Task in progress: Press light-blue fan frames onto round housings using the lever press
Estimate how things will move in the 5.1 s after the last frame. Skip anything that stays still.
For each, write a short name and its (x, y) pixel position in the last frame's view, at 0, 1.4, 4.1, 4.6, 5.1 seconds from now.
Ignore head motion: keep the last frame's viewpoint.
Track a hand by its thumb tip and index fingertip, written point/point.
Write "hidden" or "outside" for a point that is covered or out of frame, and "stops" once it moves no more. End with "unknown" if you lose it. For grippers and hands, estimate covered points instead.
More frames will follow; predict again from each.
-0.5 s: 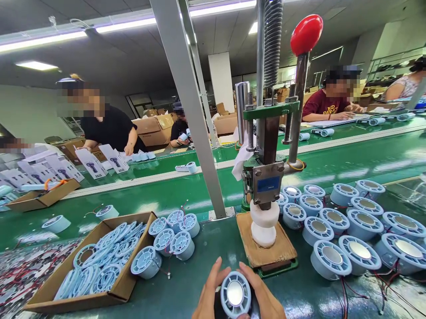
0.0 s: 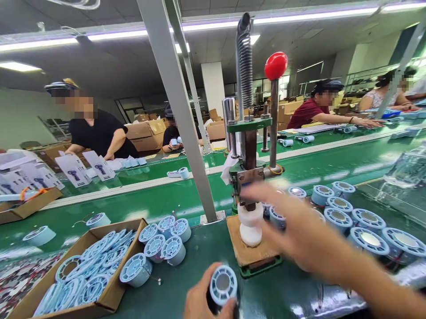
light-blue housing with fan frame and silver disc: (223, 286) (381, 211) stops
light-blue round housing: (174, 251) (193, 262) (183, 277) (218, 282) (218, 282)
small metal plate with wires: hidden hidden outside (173, 315) (259, 302)
left hand: (225, 287)/(220, 259) (193, 272)/(197, 257) outside/(28, 314) unknown
right hand: (258, 218)/(241, 192) (301, 68)/(285, 52) (198, 295)/(178, 283) unknown

